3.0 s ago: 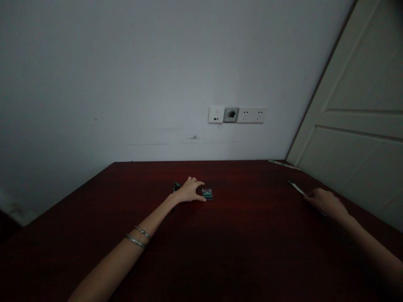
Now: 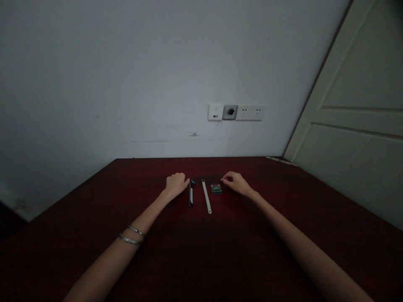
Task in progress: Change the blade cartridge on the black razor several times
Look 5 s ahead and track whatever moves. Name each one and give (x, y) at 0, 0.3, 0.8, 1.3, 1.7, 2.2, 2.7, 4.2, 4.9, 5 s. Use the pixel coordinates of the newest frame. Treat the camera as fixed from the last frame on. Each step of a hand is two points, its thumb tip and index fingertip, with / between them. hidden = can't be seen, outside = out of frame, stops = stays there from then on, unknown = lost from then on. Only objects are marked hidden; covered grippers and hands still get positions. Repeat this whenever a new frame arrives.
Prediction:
black and silver razor handle: (191, 193) (191, 193) (191, 193) (191, 193) (191, 193) (191, 193) (192, 193) (199, 183) (206, 185) (207, 185)
green razor blade cartridge: (193, 182) (193, 182) (193, 182) (193, 182) (193, 182) (193, 182) (194, 181) (201, 169) (208, 171) (209, 172)
left hand: (189, 179)/(183, 183) (178, 176)/(175, 177) (176, 180)/(174, 177) (176, 180)/(174, 177) (176, 180)/(174, 177) (176, 179)/(174, 179) (196, 189)/(189, 190) (202, 180)/(198, 186) (207, 181)/(207, 187) (208, 182)/(207, 189)
right hand: (223, 180)/(223, 181) (234, 179)/(233, 176) (237, 180)/(237, 176) (238, 180)/(237, 176) (238, 180)/(237, 176) (238, 180)/(237, 176) (238, 180)/(237, 176) (225, 172)/(221, 169) (210, 179)/(206, 181) (209, 180)/(206, 181)

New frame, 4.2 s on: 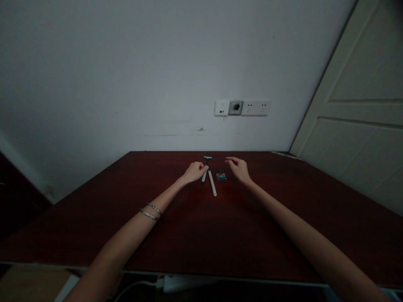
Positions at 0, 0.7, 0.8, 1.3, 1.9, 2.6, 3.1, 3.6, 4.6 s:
black and silver razor handle: (205, 170) (212, 171) (212, 171) (219, 169) (216, 176) (215, 175) (218, 171) (219, 156) (202, 157)
green razor blade cartridge: (208, 158) (214, 159) (214, 159) (220, 155) (210, 163) (205, 168) (201, 183) stops
left hand: (208, 167)/(205, 173) (213, 168)/(213, 174) (213, 168)/(213, 175) (204, 155)/(208, 167) (201, 152)/(216, 157) (201, 157)/(214, 160) (194, 157)/(204, 161) (203, 155)/(205, 155) (205, 160)/(206, 159)
right hand: (230, 160)/(226, 159) (215, 165)/(212, 168) (214, 166)/(212, 168) (217, 161)/(219, 164) (213, 164)/(211, 174) (213, 165)/(212, 175) (217, 161)/(214, 171) (217, 150)/(215, 153) (219, 160)/(216, 162)

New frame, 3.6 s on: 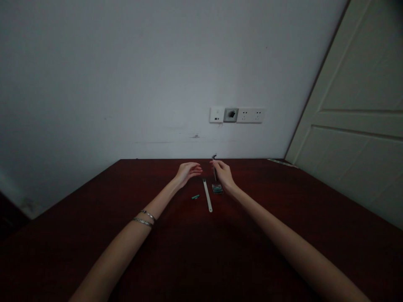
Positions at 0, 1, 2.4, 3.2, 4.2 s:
black and silver razor handle: (214, 168) (197, 168) (199, 173) stops
white toothbrush: (207, 195) (207, 195) (214, 162) stops
left hand: (197, 166)/(200, 166) (199, 171)/(201, 171) (200, 178)/(201, 177) (196, 174)/(199, 174) (199, 177)/(200, 178)
right hand: (213, 161)/(210, 164) (214, 172)/(211, 173) (224, 167)/(212, 160) stops

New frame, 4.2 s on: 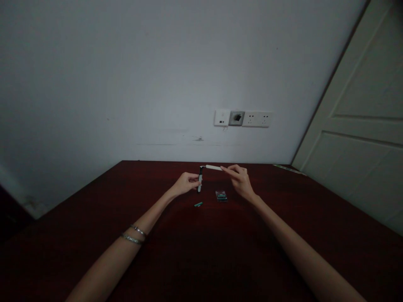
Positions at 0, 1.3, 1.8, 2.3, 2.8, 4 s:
black and silver razor handle: (200, 180) (206, 180) (204, 179) (206, 177) stops
white toothbrush: (221, 169) (219, 166) (225, 166) (221, 181) (219, 183) (217, 188)
left hand: (203, 184)/(204, 185) (207, 182)/(209, 181) (208, 183)/(208, 178) (208, 181)/(209, 177) (211, 181)/(211, 175) (209, 181)/(210, 173)
right hand: (231, 174)/(220, 167) (232, 174)/(221, 166) (227, 172)/(223, 164) (221, 177)/(217, 180) (218, 183)/(215, 193) (217, 190)/(215, 199)

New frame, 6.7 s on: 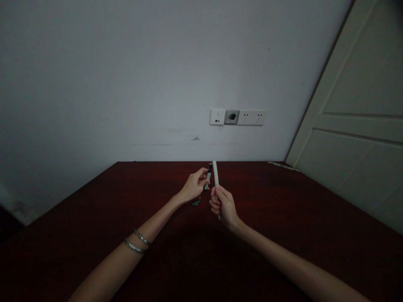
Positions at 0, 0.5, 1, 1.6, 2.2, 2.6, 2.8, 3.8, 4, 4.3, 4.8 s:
black and silver razor handle: (208, 176) (206, 176) (208, 176) (202, 176) (199, 179) (199, 180) (199, 182) (199, 176) stops
white toothbrush: (217, 183) (216, 186) (217, 182) (222, 168) (218, 170) (219, 171) (215, 172) (216, 176) (224, 174) (218, 175) (223, 174)
left hand: (208, 182)/(210, 175) (208, 181)/(210, 175) (208, 182)/(209, 176) (206, 179)/(205, 177) (201, 183)/(202, 181) (199, 186)/(202, 183) (200, 186)/(202, 183) (196, 179)/(202, 174) stops
right hand: (215, 187)/(214, 195) (216, 188)/(214, 196) (216, 189)/(214, 197) (223, 175)/(219, 179) (220, 170)/(219, 177) (220, 172)/(220, 179) (218, 172)/(218, 179) (222, 177)/(222, 183) (226, 175)/(226, 182) stops

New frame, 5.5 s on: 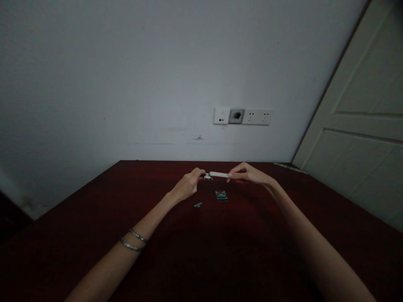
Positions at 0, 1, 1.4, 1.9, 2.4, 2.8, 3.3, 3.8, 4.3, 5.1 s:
white toothbrush: (224, 175) (224, 178) (221, 178) (217, 182) (218, 178) (222, 177) (218, 183) (220, 180) (225, 181) (220, 183)
left hand: (199, 179)/(206, 175) (209, 180)/(211, 176) (208, 178)/(210, 173) (207, 177)/(209, 172) (208, 179)/(210, 174) (207, 179)/(208, 174) (207, 177)/(207, 173) (210, 181)/(209, 176) (211, 180)/(213, 177) (214, 182)/(215, 176)
right hand: (230, 176)/(231, 183) (222, 180)/(222, 187) (220, 178)/(220, 186) (218, 180)/(217, 188) (216, 181)/(215, 188) (221, 179)/(220, 186) (218, 184)/(217, 191) (219, 182)/(219, 189) (223, 185)/(222, 192) (219, 186)/(217, 194)

